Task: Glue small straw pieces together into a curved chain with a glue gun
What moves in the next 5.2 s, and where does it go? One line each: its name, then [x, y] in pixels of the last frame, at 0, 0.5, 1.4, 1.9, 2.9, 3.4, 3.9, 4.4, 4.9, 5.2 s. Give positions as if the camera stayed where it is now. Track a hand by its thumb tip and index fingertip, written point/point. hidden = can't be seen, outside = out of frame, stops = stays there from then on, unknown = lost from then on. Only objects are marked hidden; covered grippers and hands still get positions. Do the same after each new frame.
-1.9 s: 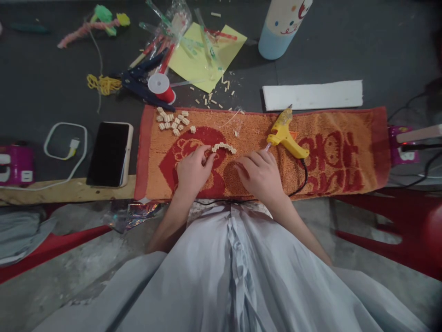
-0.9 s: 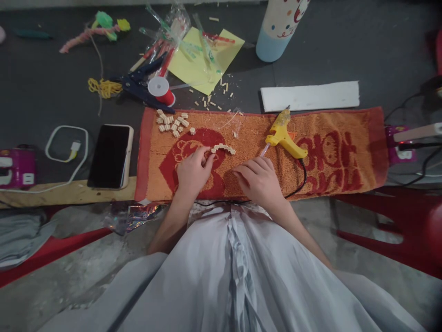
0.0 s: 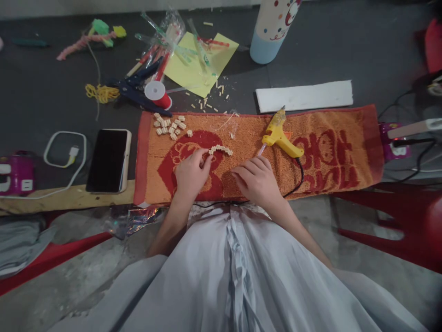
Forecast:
right hand: [234, 172]/[232, 174] [235, 159]/[237, 161] [231, 156]/[233, 156] [231, 156]/[233, 155] [231, 157]/[233, 154] [232, 156]/[231, 153] [243, 160]/[242, 157] [239, 173]/[236, 172] [236, 174]/[233, 173] [235, 174]/[232, 173]

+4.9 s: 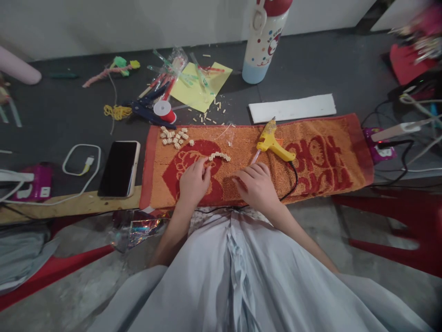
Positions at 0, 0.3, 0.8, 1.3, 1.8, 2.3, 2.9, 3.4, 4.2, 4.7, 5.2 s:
small cream straw piece: hidden hidden hidden hidden hidden hidden hidden hidden hidden [180, 132] [204, 165]
left hand: [208, 168]/[207, 159] [208, 168]/[207, 160] [208, 168]/[207, 159] [208, 168]/[207, 160] [208, 168]/[207, 159] [205, 168]/[204, 159] [177, 152]/[173, 144] [169, 149]/[179, 140] [175, 137]/[178, 137] [181, 131]/[180, 135] [209, 166]/[203, 166]
right hand: [234, 177]/[231, 177] [234, 177]/[231, 177] [234, 178]/[231, 178] [234, 178]/[231, 178] [234, 178]/[232, 179] [233, 175]/[231, 176] [222, 171]/[219, 172] [220, 173]/[217, 173] [221, 172]/[218, 173] [219, 167]/[217, 167] [205, 167]/[202, 162]

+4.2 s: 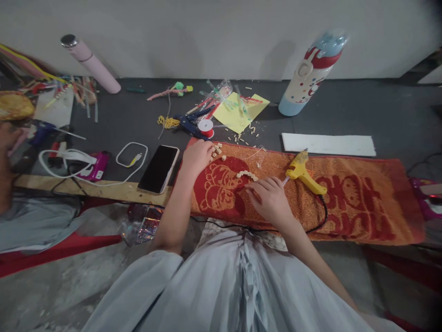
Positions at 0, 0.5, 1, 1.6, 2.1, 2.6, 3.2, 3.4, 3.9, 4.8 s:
small cream straw piece: hidden [220, 146] [241, 178] [239, 190] [239, 182] [239, 180] stops
left hand: [212, 148]/[214, 149] [222, 145]/[219, 148] [248, 180]/[238, 179] [239, 195]/[237, 192] [237, 185]/[237, 184] [238, 183]/[234, 182] [236, 183]/[236, 181] stops
right hand: [249, 189]/[246, 189] [249, 183]/[246, 183] [242, 181]/[239, 176] [244, 191]/[239, 188] [244, 186]/[241, 179] [254, 177]/[251, 174] [260, 189]/[255, 185] [258, 194]/[253, 192] [253, 201]/[247, 199] [253, 200]/[248, 199]

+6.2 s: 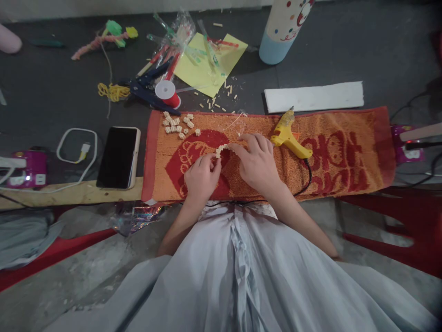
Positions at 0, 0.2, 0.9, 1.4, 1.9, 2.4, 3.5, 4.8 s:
right hand: [242, 157]/[229, 146] [243, 158]/[231, 147] [260, 159]/[246, 148] [259, 160]/[246, 149] [258, 161]/[245, 150] [258, 160]/[246, 150] [257, 160]/[245, 150] [264, 156]/[254, 143]

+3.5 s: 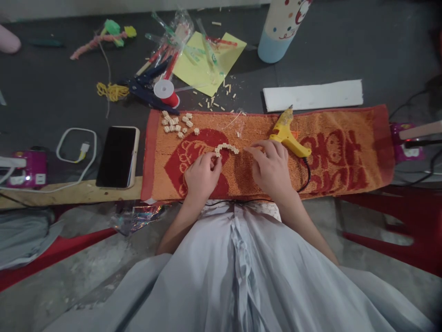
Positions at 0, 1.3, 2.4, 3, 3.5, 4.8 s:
yellow hot glue gun: [285, 134] [285, 134] [284, 132] [293, 128] hidden [308, 126]
right hand: [256, 159]/[244, 149] [262, 155]/[252, 142] [283, 145]/[290, 131] [290, 140]/[295, 129] unknown

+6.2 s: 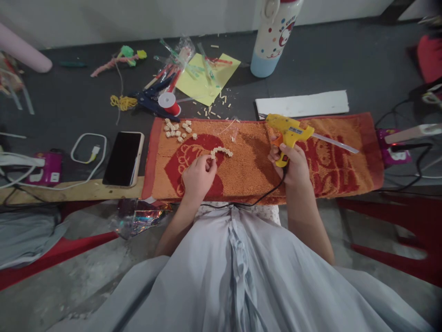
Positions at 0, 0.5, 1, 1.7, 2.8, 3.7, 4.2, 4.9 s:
yellow hot glue gun: [289, 130] [288, 130] [288, 130] [289, 130] [229, 127] [258, 128] [261, 136] [264, 138]
right hand: [280, 145]/[276, 142] [280, 145]/[276, 142] [279, 146]/[276, 141] [277, 147]/[277, 144] [222, 143]/[229, 147] [248, 144]/[254, 148] [252, 155]/[257, 154] [257, 155]/[257, 151]

